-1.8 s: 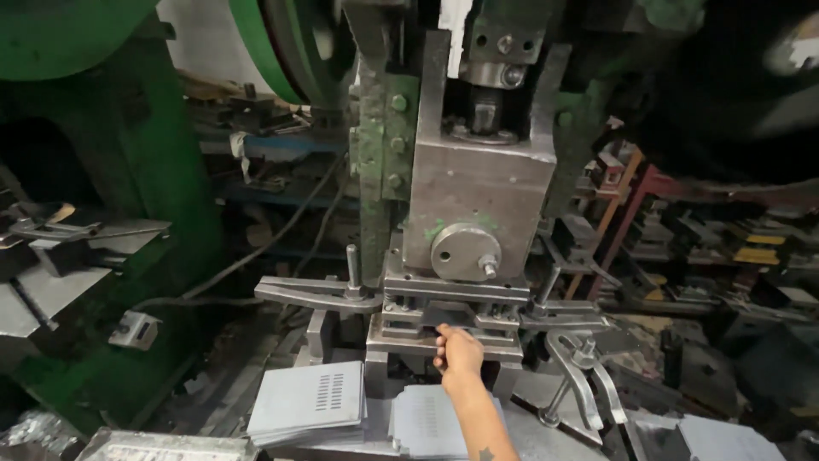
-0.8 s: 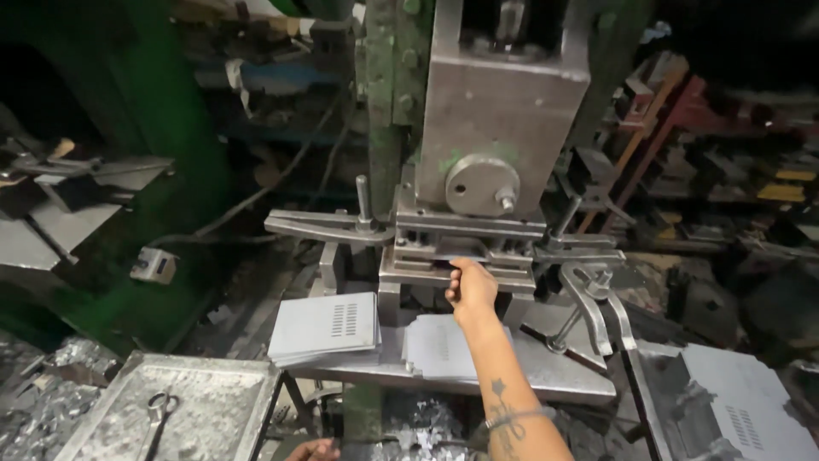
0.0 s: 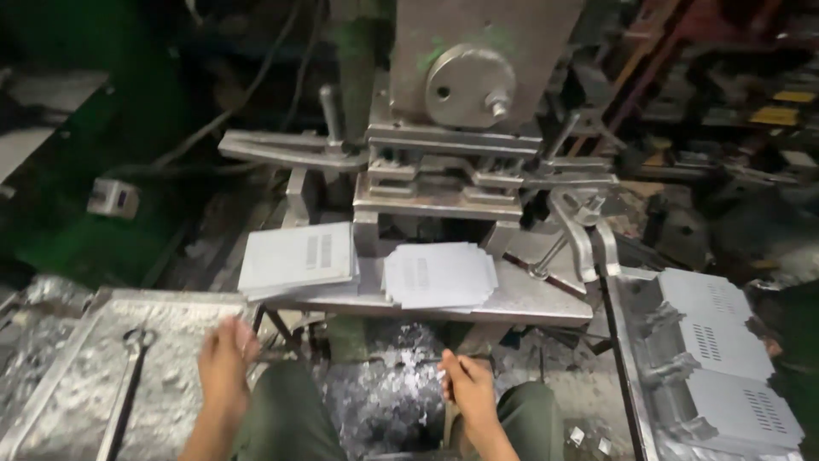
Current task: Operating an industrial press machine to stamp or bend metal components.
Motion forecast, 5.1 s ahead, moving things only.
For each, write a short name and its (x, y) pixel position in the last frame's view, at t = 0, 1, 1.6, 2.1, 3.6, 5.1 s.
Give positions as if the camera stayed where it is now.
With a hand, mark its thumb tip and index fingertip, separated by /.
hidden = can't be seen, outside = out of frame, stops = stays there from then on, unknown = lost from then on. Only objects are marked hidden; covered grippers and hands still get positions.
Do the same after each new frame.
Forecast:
slotted grey metal sheet: (298, 257) (271, 270) (252, 267) (428, 196) (441, 178) (429, 194)
left hand: (225, 321)/(237, 328) (217, 297)/(240, 304) (191, 297)/(198, 288) (367, 219)/(378, 220) (285, 368)/(292, 364) (368, 193)/(380, 198)
right hand: (449, 355)/(440, 373) (421, 439)/(418, 443) (417, 394)/(409, 396) (428, 212)/(421, 214) (435, 184)/(428, 188) (430, 214)/(423, 216)

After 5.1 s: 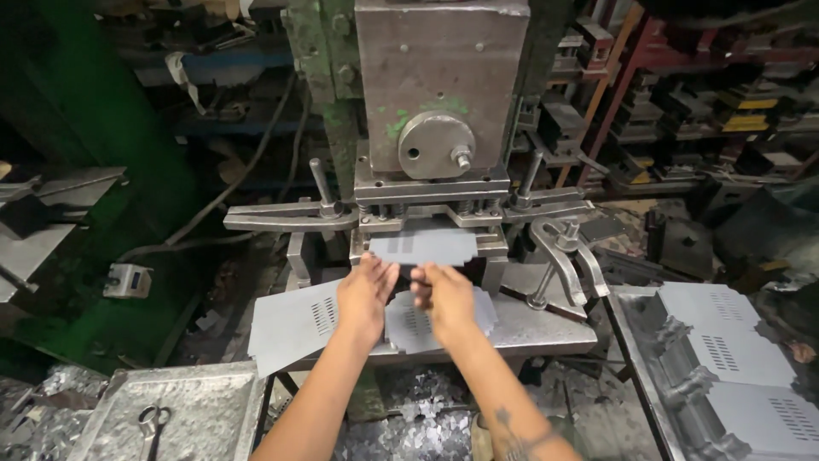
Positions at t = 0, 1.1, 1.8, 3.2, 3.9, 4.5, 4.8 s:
slotted grey metal sheet: (424, 247) (429, 230) (431, 232) (409, 284) (436, 230) stops
left hand: (367, 253)/(379, 256) (304, 443)/(314, 437) (263, 425)/(292, 423) (347, 304)/(356, 299) (336, 301)/(343, 301) (329, 320)/(322, 311) (332, 325)/(323, 315)
right hand: (428, 265)/(421, 268) (427, 238)/(422, 239) (429, 240)/(423, 242) (429, 329)/(426, 328) (421, 240)/(416, 241) stops

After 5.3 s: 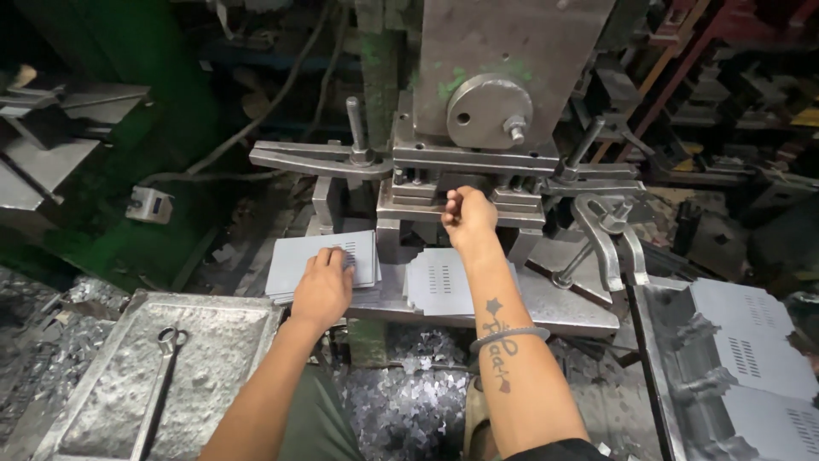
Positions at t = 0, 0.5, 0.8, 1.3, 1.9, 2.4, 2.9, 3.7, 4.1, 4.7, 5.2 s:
slotted grey metal sheet: (466, 186) (439, 287) (455, 224) (465, 184) (465, 183) (462, 183) (462, 273) (450, 278) stops
slotted grey metal sheet: (321, 262) (321, 262) (321, 262) (321, 262) (321, 262) (321, 262) (318, 264) (319, 287) (404, 284) (460, 193) (464, 182)
left hand: (351, 272)/(343, 259) (406, 240)/(410, 240) (405, 215)/(405, 215) (361, 234)/(356, 235) (371, 284)/(346, 251) (365, 291)/(345, 251) (346, 296)/(346, 256) (327, 312)/(337, 278) (387, 324)/(364, 265) (358, 307)/(333, 257) (363, 311)/(334, 258)
right hand: (460, 191)/(456, 192) (468, 268)/(459, 270) (464, 261)/(467, 256) (451, 194)/(444, 197) (461, 192)/(453, 194) (459, 191)/(461, 193) (474, 298)/(467, 298) (443, 321)/(430, 339) (442, 297)/(434, 283) (467, 220)/(462, 220) (450, 192)/(447, 189)

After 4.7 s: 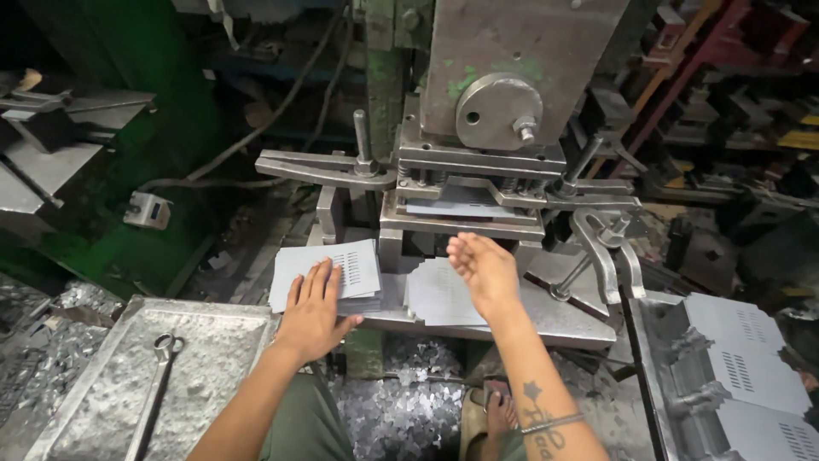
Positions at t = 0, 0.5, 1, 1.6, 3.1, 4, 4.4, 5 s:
slotted grey metal sheet: (463, 209) (466, 198) (468, 197) (462, 226) (469, 194) (470, 198) (472, 214) (480, 289)
left hand: (359, 319)/(336, 268) (363, 323)/(337, 269) (360, 326)/(336, 269) (356, 296)/(333, 263) (359, 322)/(336, 268) (355, 312)/(339, 268) (340, 302)/(336, 269) (333, 294)/(326, 286)
right hand: (469, 235)/(464, 235) (452, 207)/(449, 205) (460, 207)/(459, 206) (477, 236)/(477, 255) (467, 206)/(456, 207) (462, 210)/(457, 211) (469, 216)/(463, 225) (471, 319)/(457, 339)

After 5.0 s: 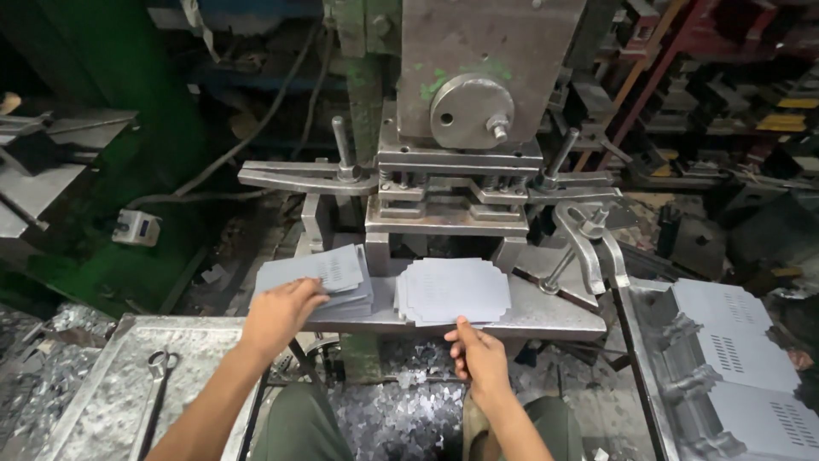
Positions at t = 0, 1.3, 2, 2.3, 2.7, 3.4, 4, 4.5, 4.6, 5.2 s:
slotted grey metal sheet: (456, 289) (426, 302) stops
slotted grey metal sheet: (310, 277) (313, 284) (397, 304) (456, 263) (431, 207) (221, 209) (432, 206) (445, 206) stops
left hand: (323, 300)/(316, 292) (310, 320)/(315, 295) (386, 344)/(401, 313) (355, 317)/(338, 279) (325, 337)/(306, 286) (152, 419)/(99, 370) (251, 315)/(243, 314) (176, 316)/(167, 313) (367, 394)/(371, 350) (336, 347)/(319, 290)
right hand: (463, 318)/(450, 340) (464, 344)/(449, 364) (413, 316)/(401, 314) (468, 276)/(467, 276) (457, 215)/(454, 209) (221, 211)/(213, 217) (427, 213)/(424, 214) (440, 214)/(434, 215) (435, 212)/(429, 215) (440, 215)/(438, 216)

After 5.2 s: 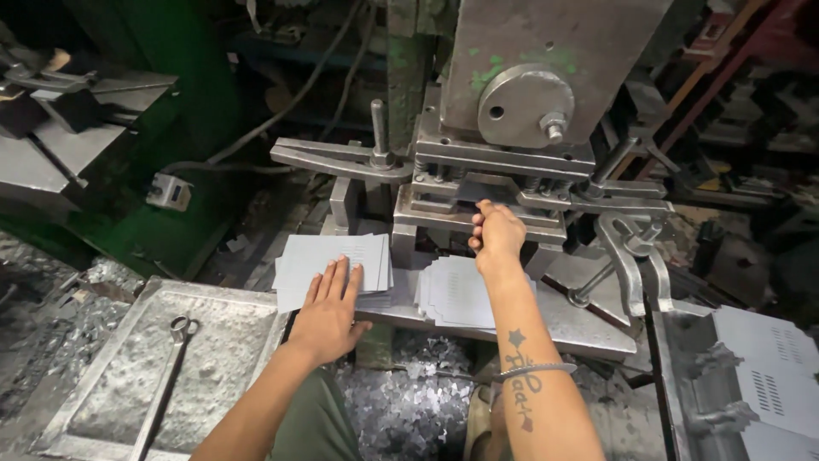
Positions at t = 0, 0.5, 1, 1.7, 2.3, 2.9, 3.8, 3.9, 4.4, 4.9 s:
slotted grey metal sheet: (488, 195) (490, 192) (486, 195) (449, 315) (477, 224) (486, 194) (488, 192) (488, 192) (488, 194) (481, 291)
left hand: (367, 327)/(355, 268) (368, 324)/(358, 267) (367, 322)/(356, 265) (413, 256)/(419, 263) (431, 222)/(433, 230) (348, 237)/(351, 236) (370, 302)/(353, 263) (369, 300)/(353, 263) (351, 298)/(348, 260) (352, 300)/(350, 269)
right hand: (484, 203)/(482, 204) (486, 202)/(482, 205) (485, 201)/(481, 205) (485, 297)/(499, 308) (484, 246)/(472, 250) (476, 203)/(467, 204) (486, 203)/(482, 203) (486, 204)/(482, 205) (485, 203)/(481, 198) (487, 323)/(481, 324)

